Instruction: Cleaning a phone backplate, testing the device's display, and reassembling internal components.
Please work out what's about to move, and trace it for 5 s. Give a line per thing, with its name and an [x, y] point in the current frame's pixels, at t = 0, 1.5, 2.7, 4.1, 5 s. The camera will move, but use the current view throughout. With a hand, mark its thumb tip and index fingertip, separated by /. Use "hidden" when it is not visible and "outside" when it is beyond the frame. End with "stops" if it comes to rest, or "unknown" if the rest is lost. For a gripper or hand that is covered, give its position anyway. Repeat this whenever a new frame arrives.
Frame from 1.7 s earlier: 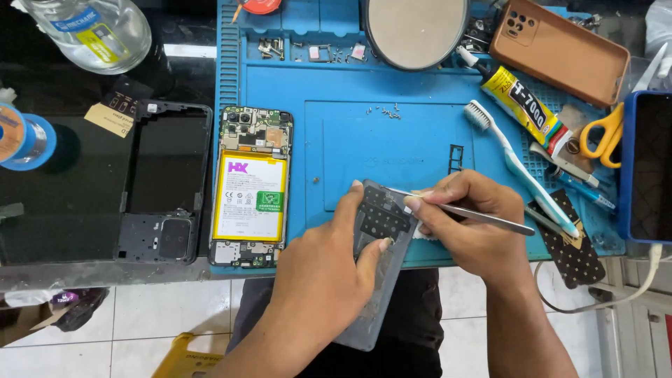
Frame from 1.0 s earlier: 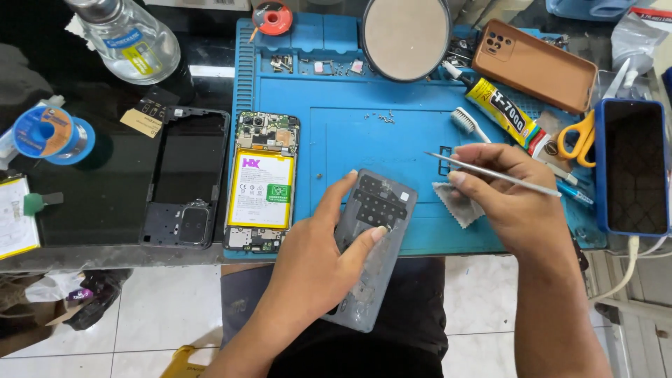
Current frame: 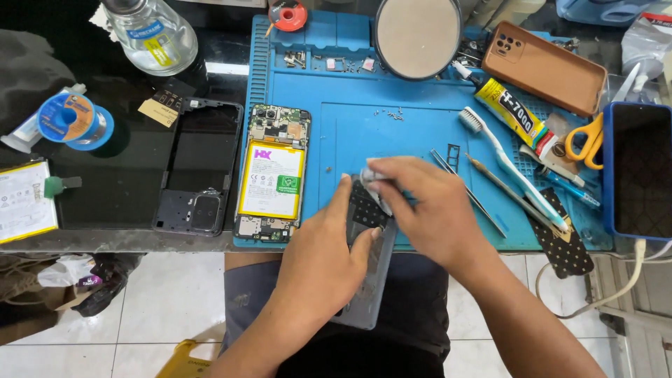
grey phone back cover: [372, 257] [370, 255] [370, 246] [344, 200] [280, 227]
small white cleaning cloth: [375, 188] [365, 178] [432, 285] [420, 279] [398, 249]
left hand: [375, 231]/[345, 176] [376, 230]/[347, 178] [378, 225]/[371, 191] [264, 156]/[381, 131] [201, 264]/[228, 156]
right hand: [374, 183]/[371, 170] [369, 198]/[359, 174] [460, 302]/[458, 282] [450, 295]/[437, 287] [395, 259]/[386, 243]

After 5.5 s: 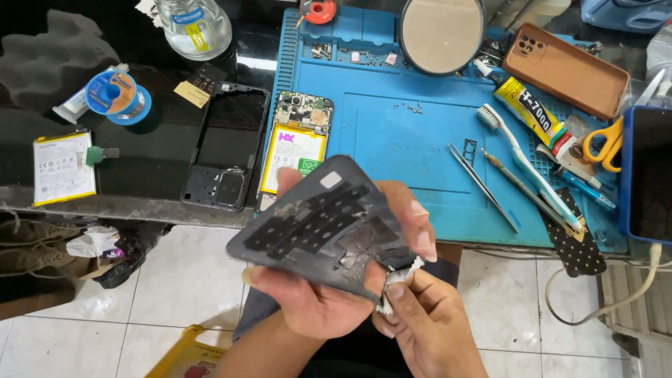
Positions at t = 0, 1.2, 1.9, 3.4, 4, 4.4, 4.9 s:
grey phone back cover: [326, 229] [362, 178] [364, 177] [361, 176] [350, 173] [354, 175] [355, 176]
small white cleaning cloth: [399, 283] [415, 190] [414, 227] [399, 229] [480, 190] [485, 198] [485, 198]
left hand: [254, 273]/[286, 179] [372, 173]/[315, 147] [364, 181]/[318, 140] [362, 175]/[314, 137] [365, 167]/[351, 135] [370, 170]/[357, 139] [371, 173]/[361, 140]
right hand: [394, 285]/[389, 299] [442, 198]/[424, 181] [420, 258]/[413, 218] [419, 238]/[391, 223] [517, 197]/[485, 168] [398, 233]/[389, 231] [393, 236]/[387, 231]

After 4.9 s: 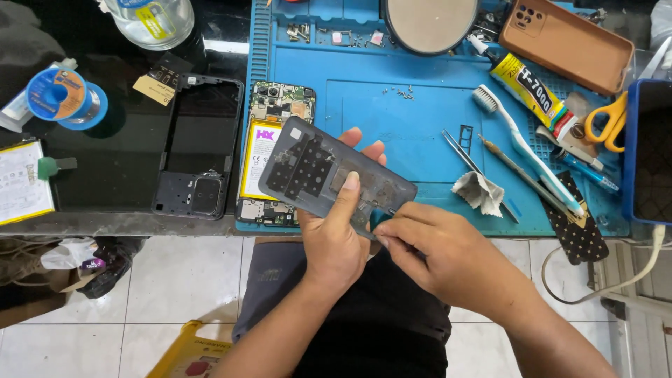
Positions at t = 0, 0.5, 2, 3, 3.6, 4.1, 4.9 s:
grey phone back cover: [337, 178] [336, 180] [335, 181] [335, 192] [385, 181] [376, 190] [392, 198]
left hand: [354, 176]/[341, 138] [353, 176]/[343, 141] [353, 177]/[343, 144] [337, 186]/[335, 139] [354, 184]/[420, 178] [324, 149]/[397, 144] [324, 147]/[440, 168]
right hand: [382, 242]/[376, 235] [384, 241]/[372, 232] [383, 235]/[376, 233] [468, 275]/[464, 303] [346, 344]/[388, 205] [317, 314]/[330, 275] [358, 361]/[365, 251]

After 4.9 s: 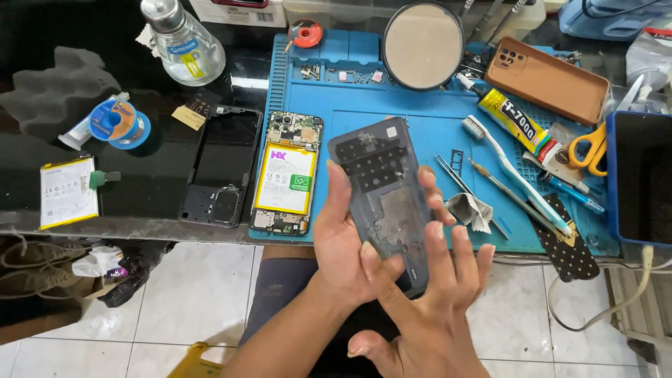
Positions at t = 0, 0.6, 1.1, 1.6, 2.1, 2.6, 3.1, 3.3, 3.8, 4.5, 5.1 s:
grey phone back cover: [384, 205] [352, 192] [357, 196] [349, 186] [372, 187] [427, 188] [434, 207] [426, 203] [429, 223] [483, 145] [469, 130]
phone body with exposed battery: [287, 174] [287, 174] [287, 174] [287, 174] [287, 174] [287, 174] [287, 174] [287, 174] [287, 174] [282, 178] [251, 172]
left hand: [329, 163]/[423, 180] [290, 152]/[359, 142] [292, 167]/[373, 153] [282, 156]/[354, 136] [312, 146]/[383, 123] [293, 149]/[315, 138] [360, 202]/[359, 182] [356, 207]/[350, 189] [256, 222]/[280, 232] [320, 199]/[269, 147] [269, 204]/[228, 151]
right hand: [354, 349]/[363, 255] [358, 364]/[346, 315] [341, 362]/[355, 276] [364, 333]/[353, 308] [449, 341]/[431, 341] [472, 242]/[487, 216] [473, 216]/[478, 222] [503, 216]/[475, 207] [491, 218]/[486, 217] [505, 205]/[536, 177] [499, 179]/[517, 159]

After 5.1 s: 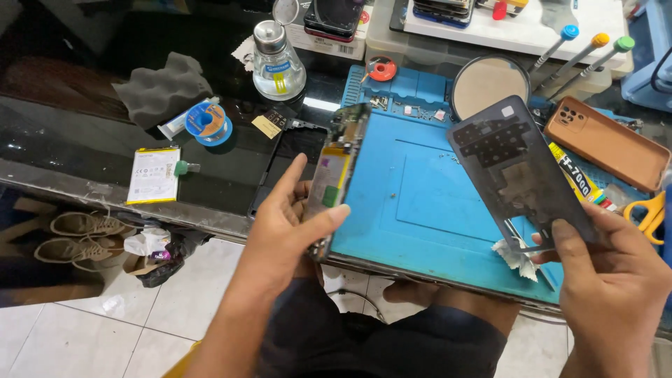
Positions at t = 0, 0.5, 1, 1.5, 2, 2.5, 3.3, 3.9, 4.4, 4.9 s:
grey phone back cover: [520, 175] [364, 136] [326, 132] [332, 155] stops
phone body with exposed battery: [336, 181] [200, 198] [139, 226] [219, 212] [201, 217] [312, 235] [271, 222] [219, 217] [232, 222] [245, 168]
black-purple phone midframe: [289, 163] [289, 163] [289, 163] [293, 189] [310, 138] [400, 197] [310, 177] [256, 157] [278, 167] [293, 115]
white and light blue toothbrush: [567, 219] [567, 219] [567, 219] [567, 219] [567, 219] [567, 219] [560, 216] [502, 284] [463, 282] [424, 291]
left hand: [340, 212]/[301, 159] [178, 241]/[238, 172] [139, 274]/[194, 195] [215, 236]/[220, 184] [204, 240]/[205, 205] [302, 248]/[320, 232] [249, 240]/[259, 205] [200, 232]/[213, 201] [219, 238]/[229, 199] [229, 199]/[241, 164]
right hand: [557, 225]/[577, 209] [396, 142]/[397, 126] [358, 127]/[361, 108] [280, 240]/[267, 206] [344, 151]/[328, 119] [450, 172]/[435, 141] [577, 240]/[584, 226] [516, 330]/[516, 295] [487, 319]/[475, 313] [451, 307]/[428, 304]

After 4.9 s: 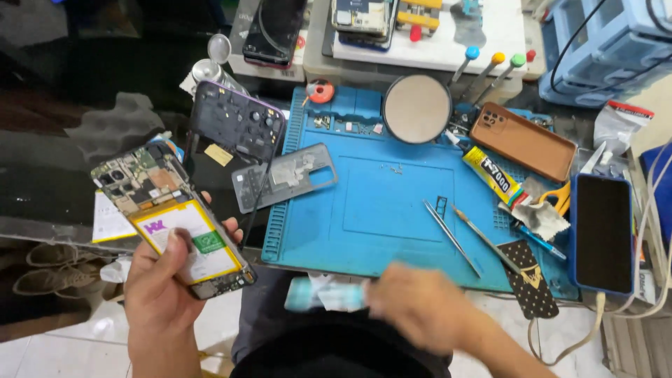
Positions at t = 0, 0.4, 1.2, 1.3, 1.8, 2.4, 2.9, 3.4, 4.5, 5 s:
phone body with exposed battery: [173, 223] [160, 213] [237, 217] [268, 220] [363, 244] [356, 208] [350, 195] [360, 193] [366, 200] [389, 225]
black-purple phone midframe: [231, 152] [214, 142] [301, 157] [325, 170] [431, 190] [450, 181] [376, 181] [361, 174] [365, 187] [389, 209]
white and light blue toothbrush: [352, 296] [407, 252] [506, 204] [499, 203] [486, 187] stops
left hand: [176, 237]/[190, 200] [165, 229]/[175, 191] [240, 227]/[251, 201] [271, 229]/[284, 208] [359, 240]/[376, 234] [357, 208]/[365, 191] [328, 194]/[370, 180] [320, 196]/[368, 171] [370, 208]/[351, 167] [358, 191]/[367, 151]
right hand: [380, 305]/[367, 304] [422, 295]/[421, 283] [510, 231]/[519, 211] [512, 226]/[515, 209] [422, 250]/[397, 193] [432, 224]/[443, 181] [362, 233]/[407, 178] [349, 227]/[384, 183] [361, 242]/[371, 184] [411, 260]/[404, 213]

